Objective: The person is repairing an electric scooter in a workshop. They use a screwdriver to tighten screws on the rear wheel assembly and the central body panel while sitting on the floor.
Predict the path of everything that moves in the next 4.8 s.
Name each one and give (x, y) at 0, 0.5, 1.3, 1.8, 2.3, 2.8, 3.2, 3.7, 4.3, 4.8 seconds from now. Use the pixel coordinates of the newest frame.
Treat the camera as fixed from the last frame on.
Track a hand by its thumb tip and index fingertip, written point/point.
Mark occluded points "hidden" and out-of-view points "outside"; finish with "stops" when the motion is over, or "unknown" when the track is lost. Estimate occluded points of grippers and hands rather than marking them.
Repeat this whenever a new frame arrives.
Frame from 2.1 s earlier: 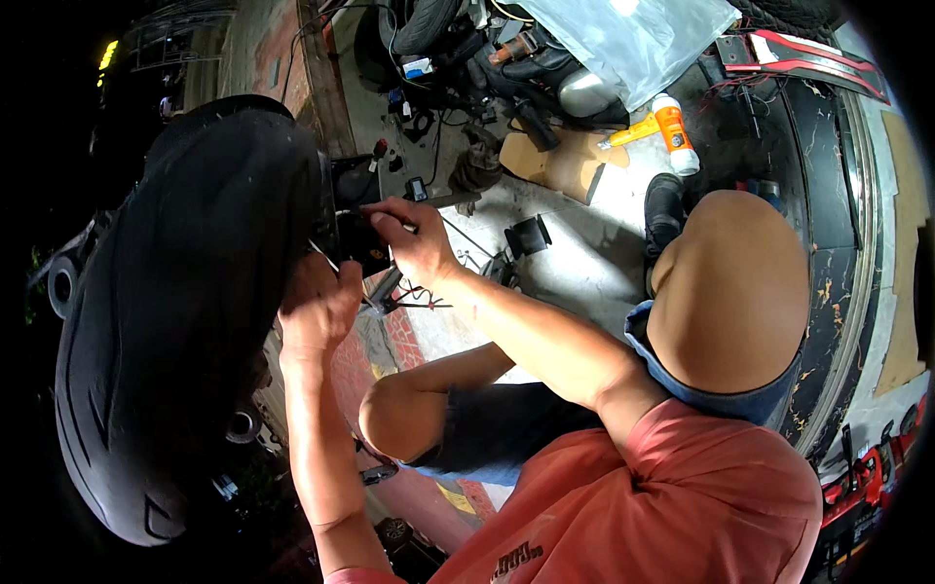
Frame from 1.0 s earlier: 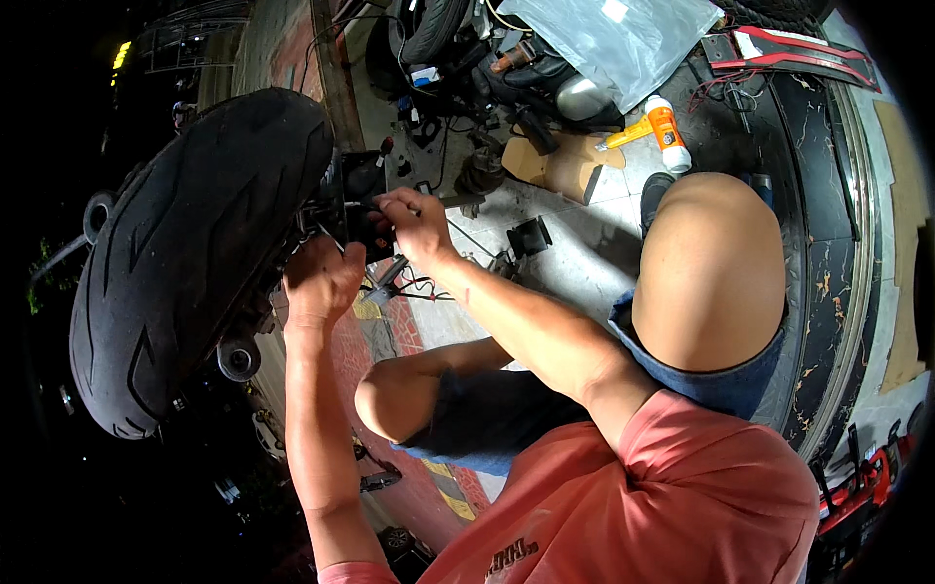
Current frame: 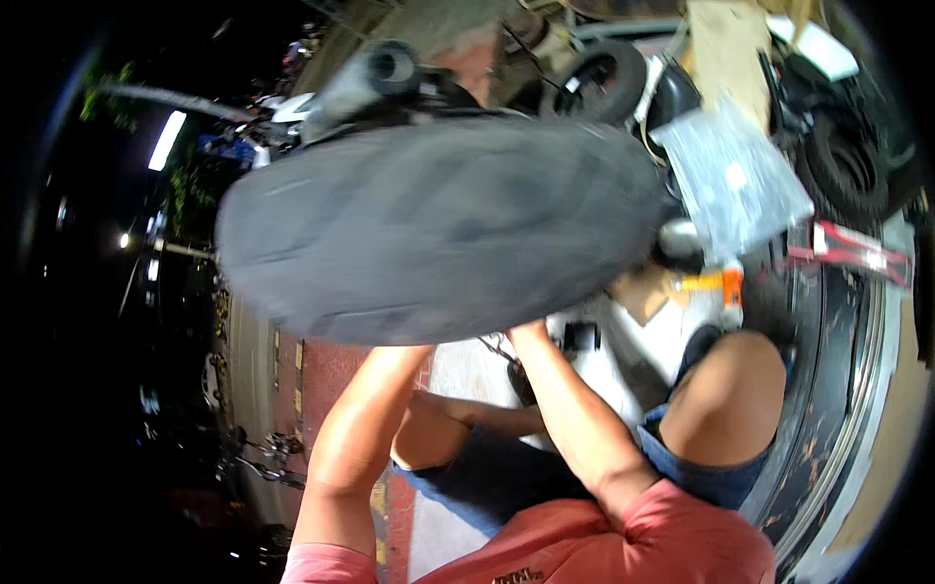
L-shaped metal socket wrench: hidden hidden hidden hidden (513, 222) (522, 243) (508, 262) hidden hidden hidden
thin metal hex key: hidden hidden hidden hidden hidden (454, 250) (455, 253) (487, 295) hidden hidden
left hand: (478, 282)/(478, 264) (502, 279)/(499, 233) (504, 257)/(506, 222) (482, 263)/(479, 260) (474, 267)/(448, 266) (450, 268)/(450, 266) (459, 272)/(457, 269) (485, 263)/(453, 267) (482, 276)/(465, 268) (467, 262)/(457, 264)
right hand: (523, 262)/(512, 251) (540, 267)/(537, 247) (553, 219)/(539, 199) (530, 178)/(523, 181) (516, 203)/(505, 222) (516, 230)/(498, 248) (506, 249)/(491, 256) (553, 242)/(520, 266) (542, 224)/(528, 258) (522, 205)/(512, 221)

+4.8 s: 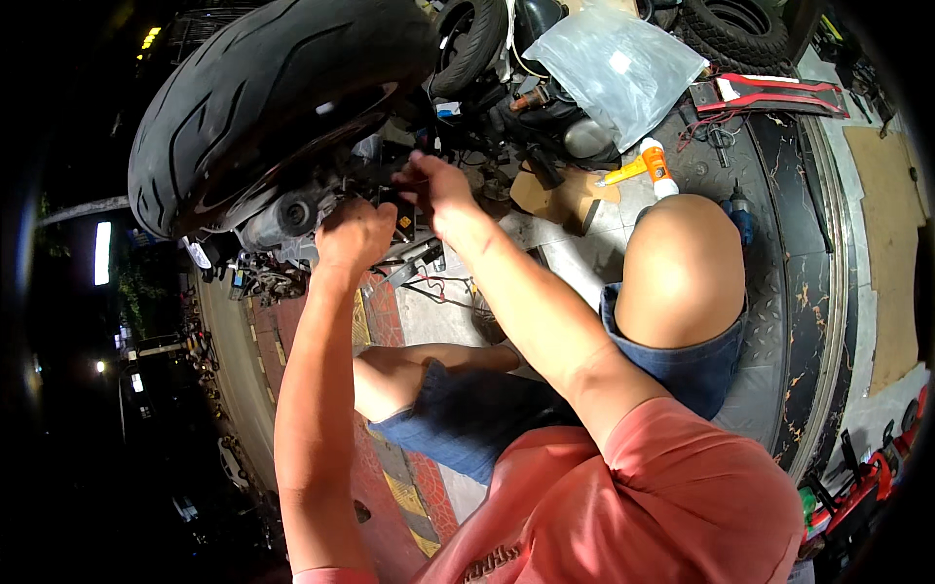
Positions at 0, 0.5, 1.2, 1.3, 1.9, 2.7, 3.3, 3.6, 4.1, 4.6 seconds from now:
L-shaped metal socket wrench: hidden (418, 199) (435, 169) (437, 171) (456, 170) (446, 198) (440, 173) (437, 160) (450, 190) (463, 184)
thin metal hex key: hidden (403, 214) (421, 199) (419, 195) (413, 174) (415, 210) (413, 197) (413, 203) (409, 195) (405, 193)
left hand: (381, 218)/(374, 225) (382, 193)/(398, 203) (399, 185)/(428, 191) (399, 182)/(428, 187) (387, 168)/(411, 167) (389, 198)/(411, 206) (390, 182)/(411, 189) (387, 187)/(406, 201) (385, 184)/(408, 193) (394, 178)/(418, 185)
right hand: (416, 148)/(410, 166) (419, 191)/(412, 197) (442, 168)/(431, 167) (444, 166)/(435, 166) (452, 153)/(445, 166) (430, 196)/(423, 194) (422, 169)/(416, 184) (431, 148)/(425, 167) (444, 174)/(440, 184) (449, 162)/(434, 174)

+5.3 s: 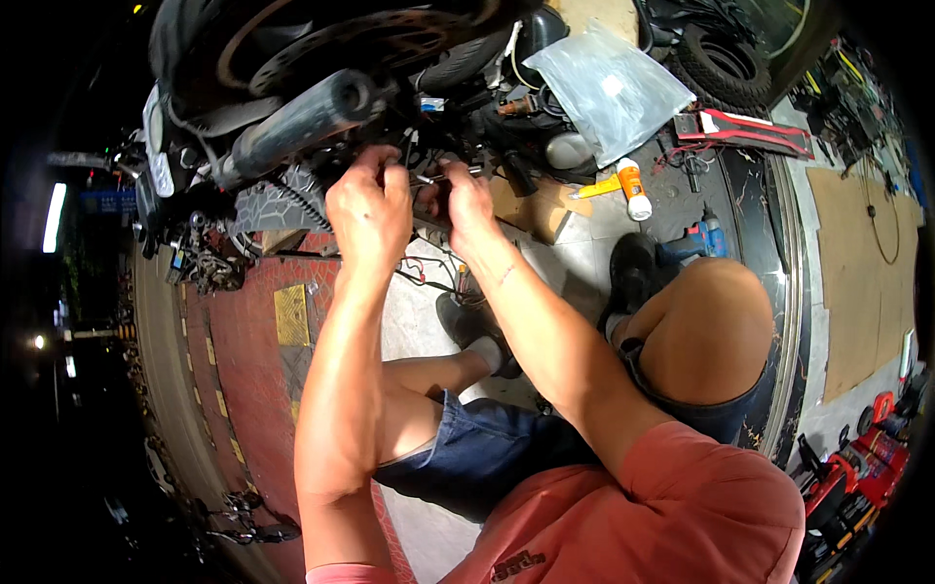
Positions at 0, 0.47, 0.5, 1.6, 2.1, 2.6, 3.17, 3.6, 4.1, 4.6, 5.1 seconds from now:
L-shaped metal socket wrench: (450, 174) (423, 174) (421, 174) (404, 127) (395, 193) (394, 144) (400, 192) (407, 137) (403, 194) (417, 149) (399, 183)
thin metal hex key: (400, 158) (394, 177) (394, 175) (389, 181) (386, 185) (384, 190) (383, 187) (396, 173) (388, 157) (386, 146) (387, 124)
left hand: (390, 163)/(390, 156) (411, 180)/(388, 166) (409, 178)/(384, 165) (418, 188)/(374, 164) (417, 191)/(368, 168) (415, 194)/(366, 170) (414, 192)/(367, 169) (426, 177)/(378, 155) (404, 164)/(372, 149) (409, 148)/(372, 144) (415, 128)/(371, 139)
right hand: (449, 160)/(432, 173) (429, 167)/(416, 173) (422, 169)/(411, 173) (403, 122)/(396, 149) (394, 195)/(388, 191) (389, 142)/(380, 158) (397, 193)/(391, 190) (410, 135)/(402, 145) (400, 192)/(392, 186) (417, 140)/(407, 155) (397, 182)/(392, 186)

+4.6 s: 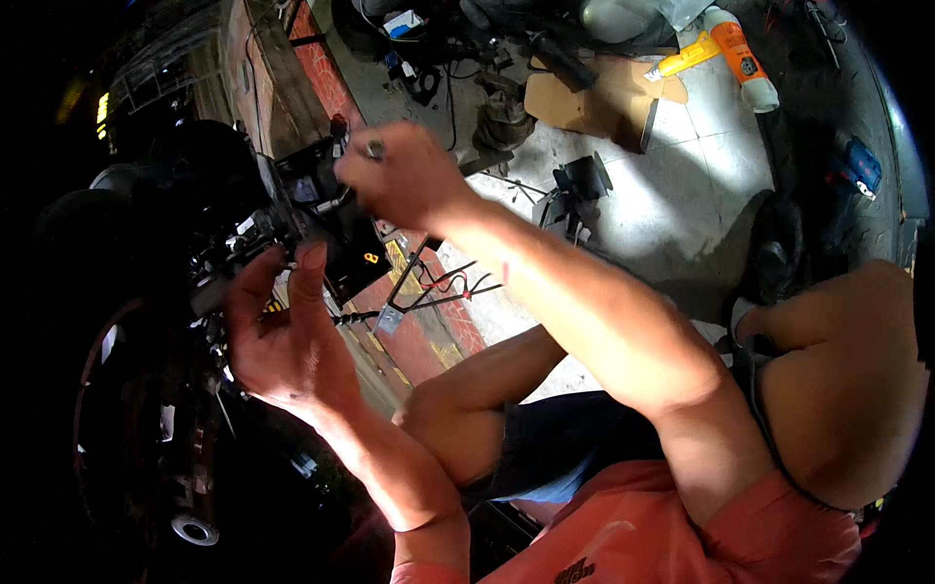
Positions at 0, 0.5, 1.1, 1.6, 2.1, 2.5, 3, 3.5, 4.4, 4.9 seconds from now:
L-shaped metal socket wrench: (359, 166) (360, 236) (360, 226) (364, 235) (354, 214) (309, 173) (363, 250) (346, 197) (367, 247) (364, 243)
thin metal hex key: (289, 260) (266, 239) (266, 241) stops
left hand: (312, 243)/(278, 258) (294, 222)/(273, 252) (285, 222)/(272, 253) (284, 225)/(268, 257) (294, 233)/(273, 256) stops
right hand: (346, 165)/(356, 178) (353, 244)/(357, 241) (347, 229)/(352, 228) (350, 235)/(353, 239) (344, 210)/(350, 218) (306, 157)/(318, 190) (358, 247)/(359, 251) (337, 192)/(344, 211) (355, 247)/(358, 249) (354, 248)/(357, 246)

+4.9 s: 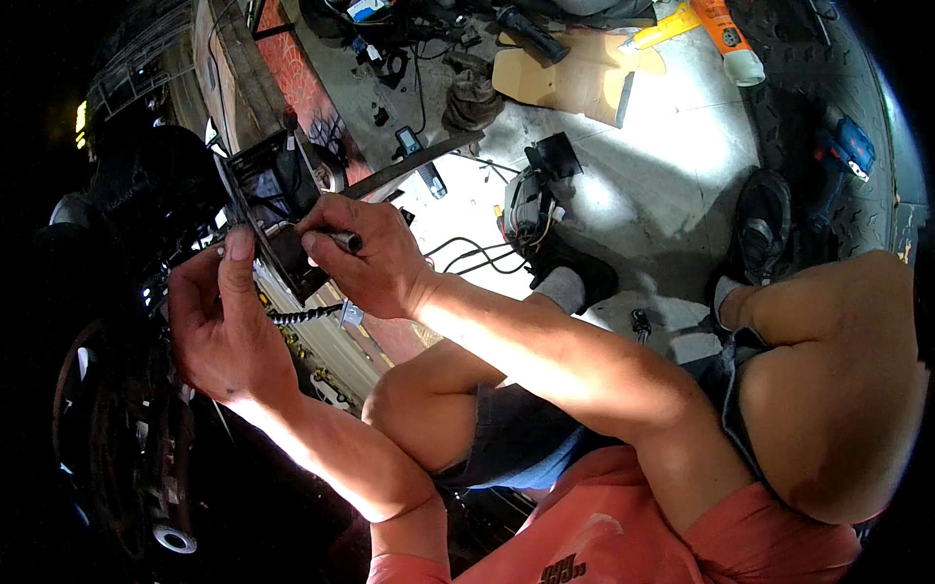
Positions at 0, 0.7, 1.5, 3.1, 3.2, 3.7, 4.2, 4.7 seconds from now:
L-shaped metal socket wrench: (321, 234) (316, 220) (320, 231) (314, 209) (300, 183) (322, 218) (272, 168) (317, 220)
right hand: (311, 239)/(316, 237) (304, 224)/(311, 226) (310, 234)/(312, 233) (295, 199)/(301, 215) (286, 182)/(294, 204) (308, 220)/(309, 228) (275, 150)/(290, 167) (301, 214)/(303, 217)

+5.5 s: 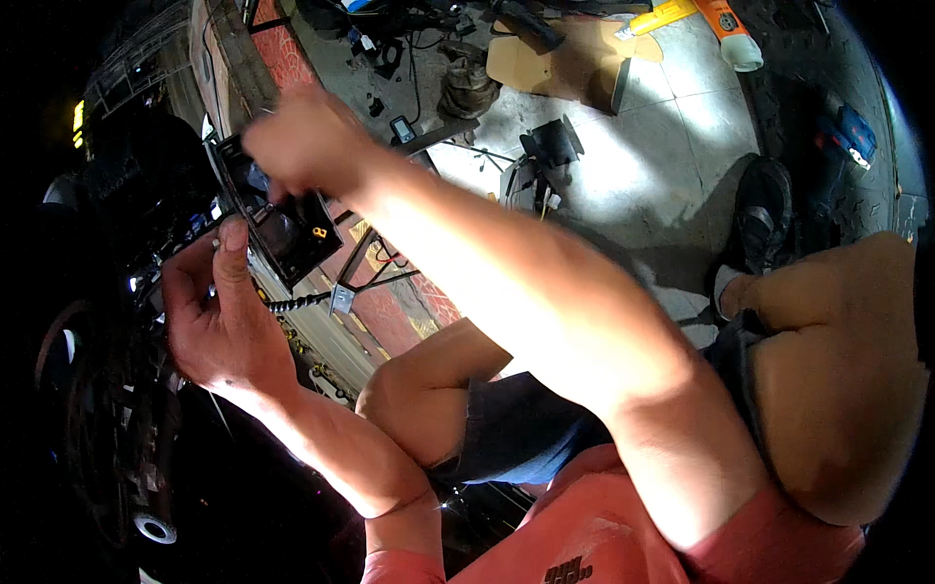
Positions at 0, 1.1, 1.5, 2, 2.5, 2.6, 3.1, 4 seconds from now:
L-shaped metal socket wrench: (267, 164) (276, 146) (310, 205) (301, 188) (270, 161) (265, 156) (310, 222) (309, 219)
thin metal hex key: (218, 241) (216, 232) (213, 236) (218, 234) (227, 252) (237, 266) (239, 283) (237, 276)
left hand: (231, 220)/(221, 235) (232, 213)/(221, 236) (232, 214)/(218, 237) (234, 215)/(223, 239) (239, 235)/(221, 243) (238, 246)/(224, 245) (262, 268)/(222, 263) (252, 262)/(225, 257)
right hand: (263, 152)/(274, 178) (270, 140)/(287, 158) (288, 193)/(298, 201) (290, 177)/(302, 187) (263, 146)/(273, 169) (277, 138)/(286, 157) (299, 231)/(305, 214) (300, 232)/(306, 214)

